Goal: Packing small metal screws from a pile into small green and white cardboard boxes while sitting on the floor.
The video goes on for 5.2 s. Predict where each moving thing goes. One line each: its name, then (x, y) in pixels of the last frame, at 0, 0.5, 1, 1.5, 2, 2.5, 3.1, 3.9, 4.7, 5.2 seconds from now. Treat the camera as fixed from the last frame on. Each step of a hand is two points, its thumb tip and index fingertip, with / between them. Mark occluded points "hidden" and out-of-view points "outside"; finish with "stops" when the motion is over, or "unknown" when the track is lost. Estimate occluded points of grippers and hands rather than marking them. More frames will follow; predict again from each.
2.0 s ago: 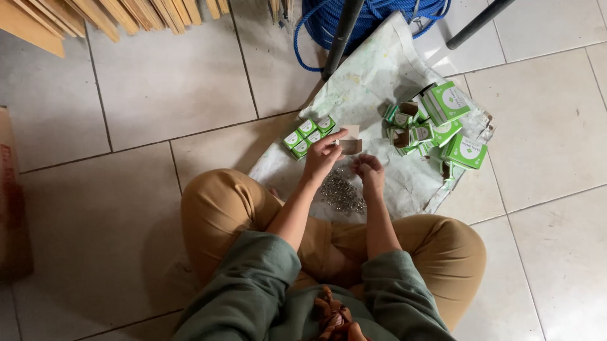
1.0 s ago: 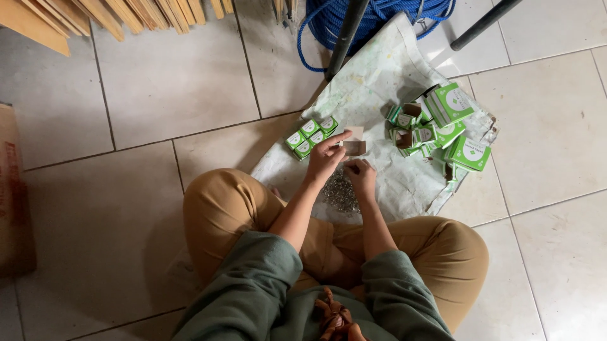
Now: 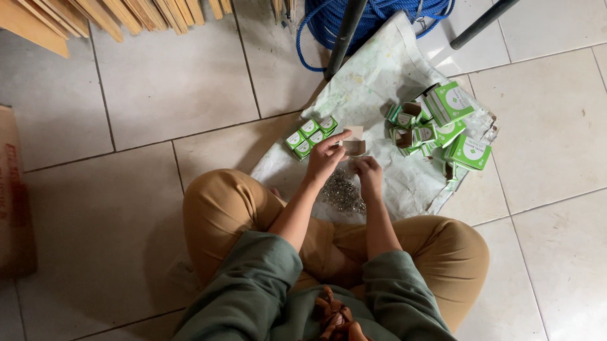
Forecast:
right hand: (357, 162)/(356, 161) (344, 171)/(347, 166) (345, 169)/(347, 166) (360, 166)/(360, 160) (349, 178)/(351, 174) (379, 151)/(378, 144) (387, 146)/(380, 138) (348, 164)/(348, 162) (352, 168)/(355, 167) (356, 167)/(354, 160)

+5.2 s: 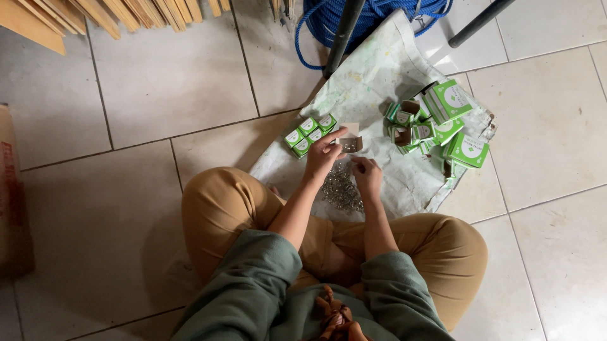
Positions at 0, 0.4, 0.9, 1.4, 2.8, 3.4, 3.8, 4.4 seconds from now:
right hand: (355, 166)/(353, 159) (350, 163)/(351, 160) (345, 170)/(347, 165) (347, 166)/(347, 162) (364, 157)/(362, 151) (343, 165)/(344, 163) (359, 162)/(358, 163) (345, 164)/(350, 161)

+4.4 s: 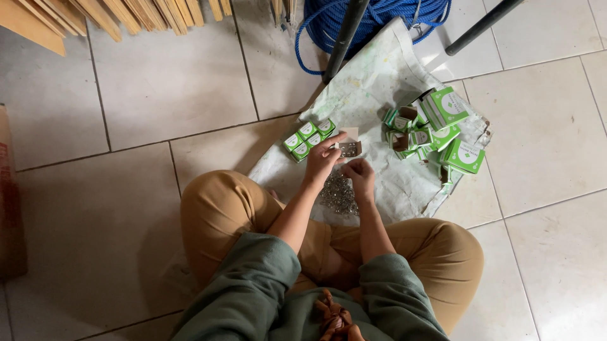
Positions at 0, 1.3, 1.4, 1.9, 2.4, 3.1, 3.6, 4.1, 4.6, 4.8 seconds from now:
right hand: (343, 167)/(348, 164) (334, 170)/(337, 167) (336, 167)/(340, 163) (335, 172)/(338, 166) (341, 167)/(343, 166) (346, 170)/(347, 166) (342, 172)/(343, 167) (348, 168)/(351, 162) (335, 174)/(335, 168) (339, 171)/(339, 167)

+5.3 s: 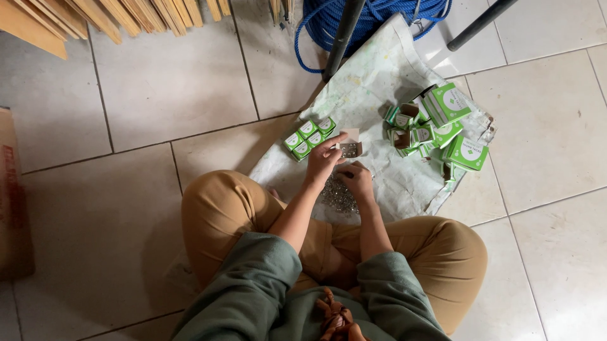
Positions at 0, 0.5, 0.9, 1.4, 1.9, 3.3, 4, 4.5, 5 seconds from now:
right hand: (335, 175)/(337, 170) (353, 165)/(352, 163) (376, 153)/(375, 148) (364, 151)/(357, 141) (373, 150)/(371, 141) (344, 172)/(342, 168) (337, 170)/(340, 167) (383, 137)/(382, 143) (381, 136)/(377, 144)

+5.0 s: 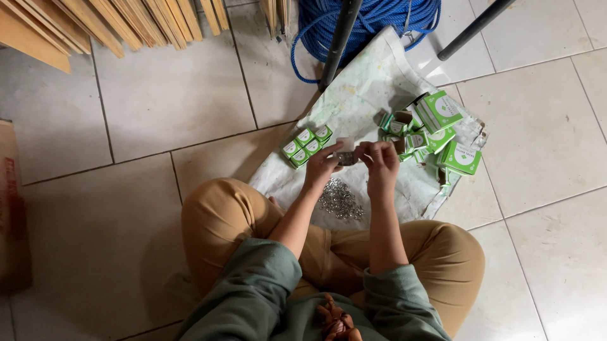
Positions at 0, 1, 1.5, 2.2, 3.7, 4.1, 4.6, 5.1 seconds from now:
small green and white cardboard box: (345, 157) (350, 169) (354, 171) (354, 168) (343, 174) (319, 119) (316, 121) (311, 122)
left hand: (336, 160)/(340, 143) (342, 173)/(352, 155) (346, 171)/(351, 161) (347, 169)/(351, 156) (349, 183)/(347, 174) (320, 127)/(315, 114) (315, 124)/(310, 118) (312, 127)/(309, 124)
right hand: (376, 142)/(372, 149) (359, 168)/(359, 167) (363, 169)/(361, 167) (360, 165)/(362, 162) (349, 177)/(352, 173) (352, 167)/(352, 160) (356, 164)/(358, 156) (368, 160)/(369, 155)

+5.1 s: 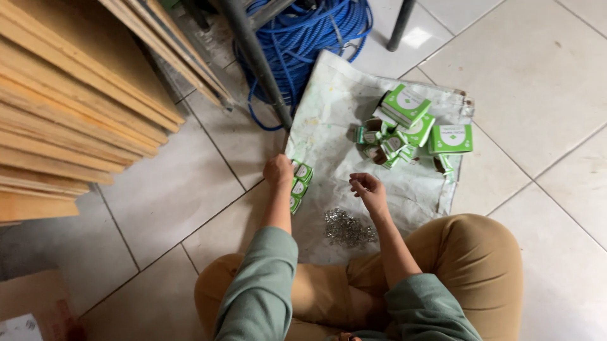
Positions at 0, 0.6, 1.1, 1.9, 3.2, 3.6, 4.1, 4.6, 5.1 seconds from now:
small green and white cardboard box: (394, 144) (400, 149) (339, 199) (332, 202) (324, 199) stops
left hand: (293, 167)/(289, 166) (356, 205)/(356, 195) (353, 208)/(337, 182) (325, 197)/(334, 187) (313, 186)/(325, 187) stops
right hand: (351, 182)/(351, 176) (395, 149)/(404, 147) (348, 192)/(347, 192) (344, 198)/(346, 189) (338, 219)/(338, 211) (348, 206)/(343, 199) (352, 209)/(343, 194) (349, 206)/(345, 197) (340, 209)/(342, 205)

